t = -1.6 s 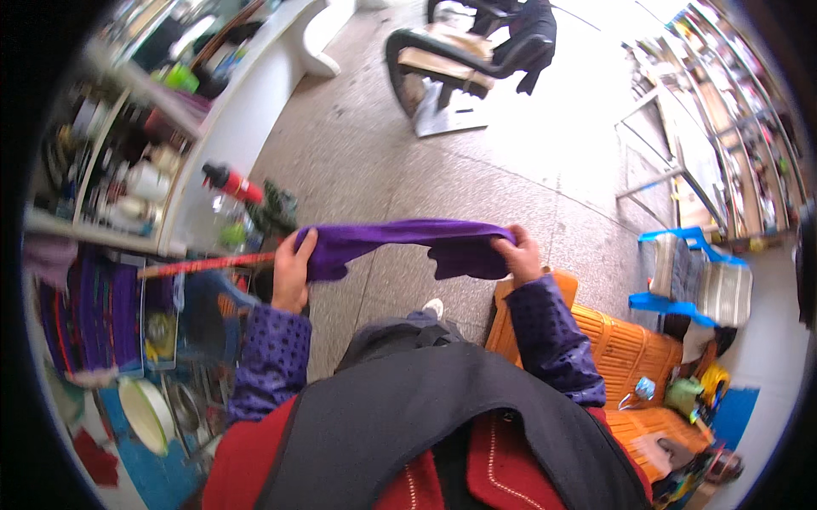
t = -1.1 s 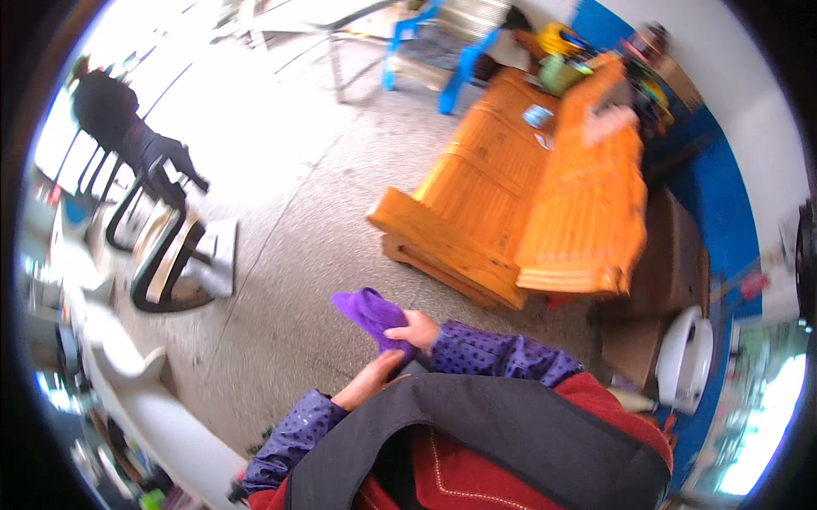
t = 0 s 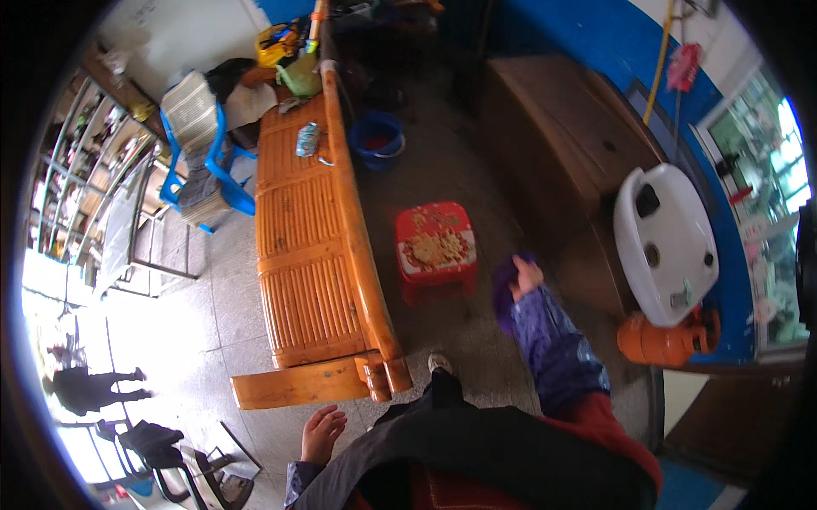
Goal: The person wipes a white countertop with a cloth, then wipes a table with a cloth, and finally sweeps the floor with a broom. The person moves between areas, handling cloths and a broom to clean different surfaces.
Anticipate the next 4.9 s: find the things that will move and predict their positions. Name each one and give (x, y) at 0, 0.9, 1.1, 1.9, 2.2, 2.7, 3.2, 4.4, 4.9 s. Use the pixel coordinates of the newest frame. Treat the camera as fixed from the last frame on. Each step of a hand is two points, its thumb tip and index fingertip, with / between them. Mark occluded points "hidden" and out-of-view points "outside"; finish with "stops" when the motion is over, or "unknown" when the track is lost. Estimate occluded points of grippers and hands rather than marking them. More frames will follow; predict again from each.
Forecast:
left hand: (328, 417)/(335, 410) (316, 426)/(321, 418) (286, 457)/(292, 448) (148, 422)/(150, 416) (107, 397)/(107, 396) (78, 377)/(77, 376) (69, 359)/(69, 358) (78, 379)/(79, 376) (90, 410)/(92, 409)
right hand: (517, 256)/(518, 255) (387, 178)/(377, 172) (277, 302)/(273, 297) (199, 372)/(200, 371) (128, 358)/(130, 356) (109, 346)/(110, 342) (70, 309)/(69, 310) (89, 392)/(90, 392) (99, 391)/(103, 390)

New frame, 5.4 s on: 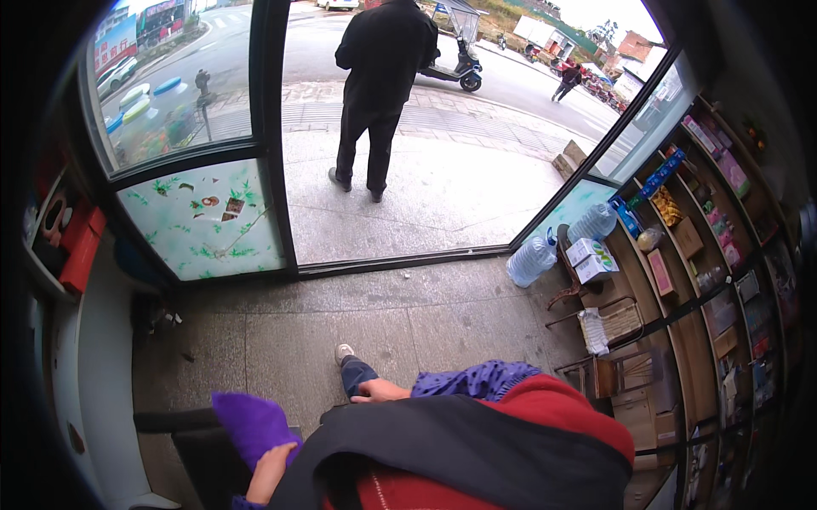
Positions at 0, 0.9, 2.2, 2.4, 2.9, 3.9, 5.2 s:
long hooked metal rod: hidden hidden (266, 123) (435, 77) (549, 113) (608, 93) (607, 70)
left hand: (299, 452)/(292, 433) (76, 231)/(74, 236) (261, 94)/(265, 107) (361, 132)/(358, 145) (442, 172)/(446, 179) (526, 167)/(525, 177) (528, 120)/(523, 124)
right hand: (352, 395)/(361, 393) (322, 254)/(324, 260) (356, 125)/(356, 123) (399, 89)/(404, 84) (500, 107)/(505, 103) (570, 101)/(564, 101) (551, 82)/(548, 82)

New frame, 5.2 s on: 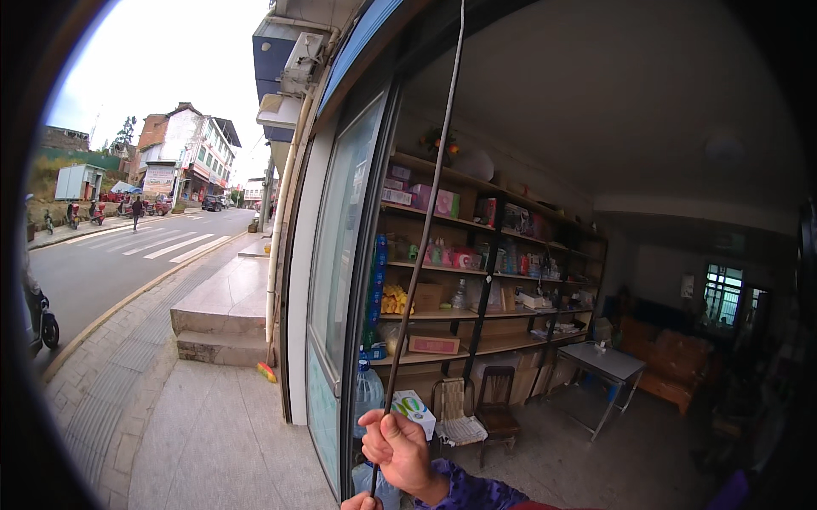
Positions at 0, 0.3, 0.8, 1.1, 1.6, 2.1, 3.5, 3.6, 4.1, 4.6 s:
long hooked metal rod: (421, 249) (424, 239) (444, 193) (423, 324) (568, 424) (535, 366) (332, 237) (317, 246) hidden hidden
left hand: (369, 496)/(375, 508) (385, 447)/(394, 468) (434, 217)/(455, 250) (431, 433)/(434, 452) outside (483, 453)/(482, 459) (328, 266)/(325, 269) (315, 275)/(311, 272) (350, 310)/(348, 303) (422, 415)/(425, 412)
right hand: (389, 417)/(361, 420) (414, 313)/(382, 320) (459, 57)/(443, 68) (429, 198)/(413, 217) (571, 409)/(556, 412) (531, 378)/(530, 367) (476, 405)/(472, 404) (476, 407)/(473, 408) (480, 429)/(477, 429) (507, 502)/(502, 506)

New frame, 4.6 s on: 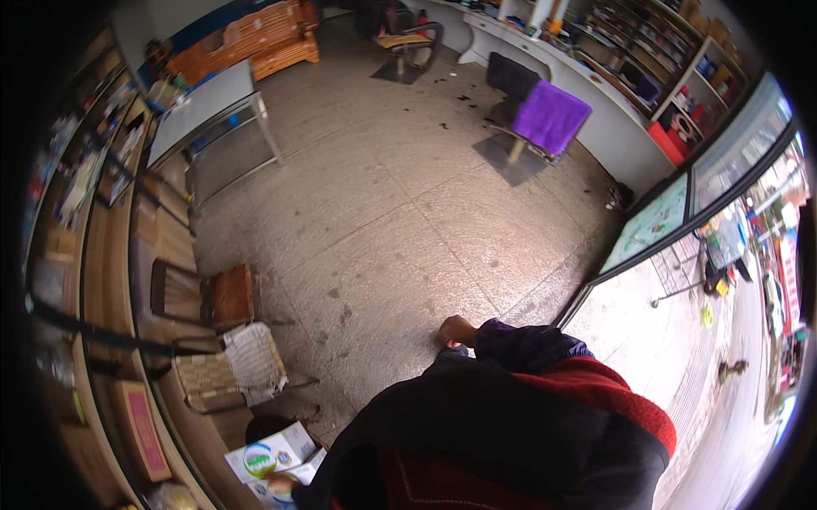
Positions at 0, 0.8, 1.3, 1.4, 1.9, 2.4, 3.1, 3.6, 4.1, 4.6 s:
salon chair with dark seat: (530, 117) (530, 117) (530, 117) (530, 117) (531, 122) (530, 120) (557, 121) (566, 130) (552, 103) (552, 103)
left hand: (278, 455)/(270, 449) (407, 183)/(405, 179) (467, 79)/(465, 76) (483, 69)/(477, 67) (494, 67)/(479, 66) (489, 56)/(479, 59) (529, 62)/(520, 63) (525, 68)/(523, 72) (431, 49)/(430, 53) (379, 22)/(374, 24)
right hand: (439, 334)/(441, 340) (534, 249)/(531, 250) (559, 147)/(561, 146) (569, 133)/(574, 125) (569, 115)/(571, 108) (558, 113)/(559, 107) (590, 115)/(591, 112) (597, 107)/(597, 108) (492, 51)/(489, 49) (441, 33)/(440, 34)

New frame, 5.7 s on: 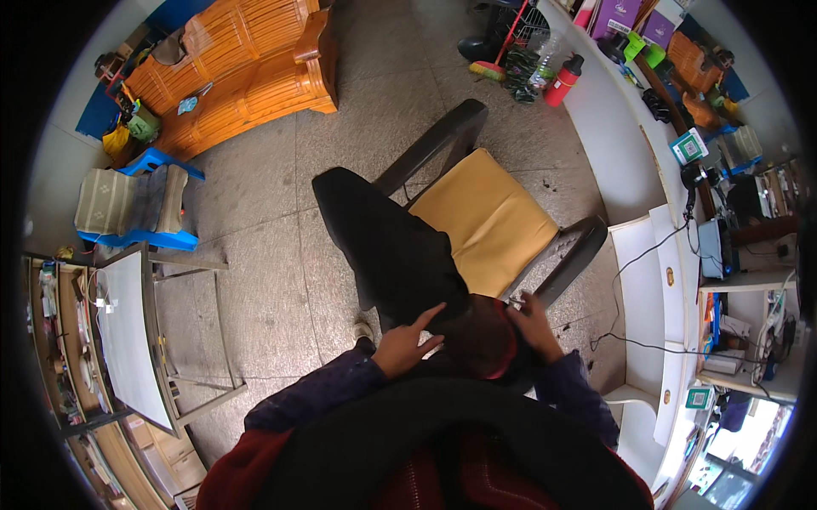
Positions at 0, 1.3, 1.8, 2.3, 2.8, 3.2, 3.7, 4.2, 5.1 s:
salon chair with yellow seat: (470, 236) (473, 230) (481, 202) (508, 168) (528, 146) (523, 153) (528, 157) (545, 166) (546, 154)
left hand: (444, 341)/(439, 303) (337, 197)/(336, 195) (365, 139)/(358, 138) (425, 70)/(416, 71) (463, 35)/(455, 38) (464, 34)/(455, 43) (477, 36)/(473, 38) (495, 38)/(485, 41) (382, 28)/(383, 31)
right hand: (509, 313)/(523, 294) (481, 359)/(484, 334) (483, 309)/(491, 279) (509, 219)/(516, 197) (509, 146)/(518, 131) (496, 145)/(521, 125) (509, 149)/(526, 146) (539, 159)/(552, 149) (521, 21)/(524, 25)

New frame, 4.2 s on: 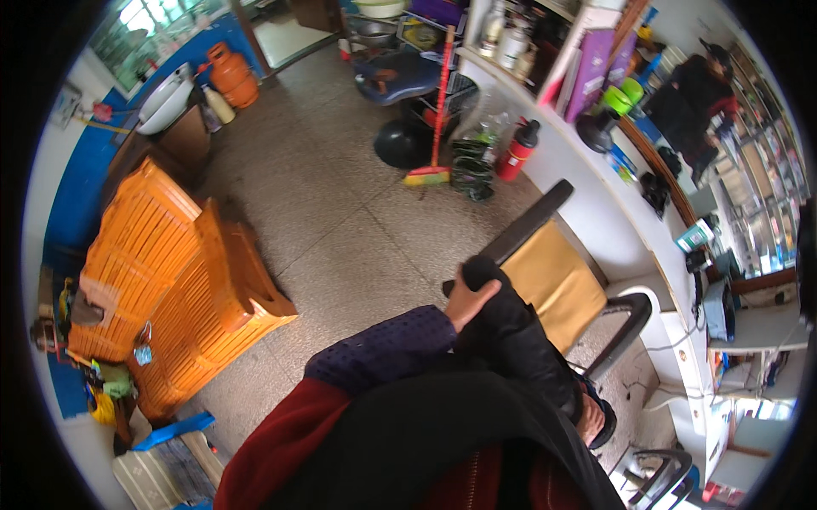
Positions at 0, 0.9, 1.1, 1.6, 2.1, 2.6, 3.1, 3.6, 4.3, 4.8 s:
salon chair with yellow seat: (546, 296) (539, 274) (539, 274) hidden hidden hidden hidden hidden hidden hidden
red-handled broom: (440, 112) (440, 112) (440, 112) (474, 121) (426, 137) (342, 55) (309, 49) (337, 49) (331, 31) (326, 30)
left hand: (496, 285)/(469, 263) (295, 233)/(298, 232) (247, 263)/(250, 268) (257, 188)/(257, 192) (287, 166)/(286, 173) (277, 155)/(278, 161) (225, 147)/(225, 150) (245, 81)/(246, 85) (252, 55)/(253, 59) (249, 47)/(250, 50)
right hand: (577, 412)/(588, 396) (481, 154)/(485, 155) (451, 77)/(458, 76) (477, 53)/(486, 56) (397, 83)/(398, 80) outside (286, 1)/(289, 1) (313, 21)/(314, 21) (319, 1)/(321, 2) outside

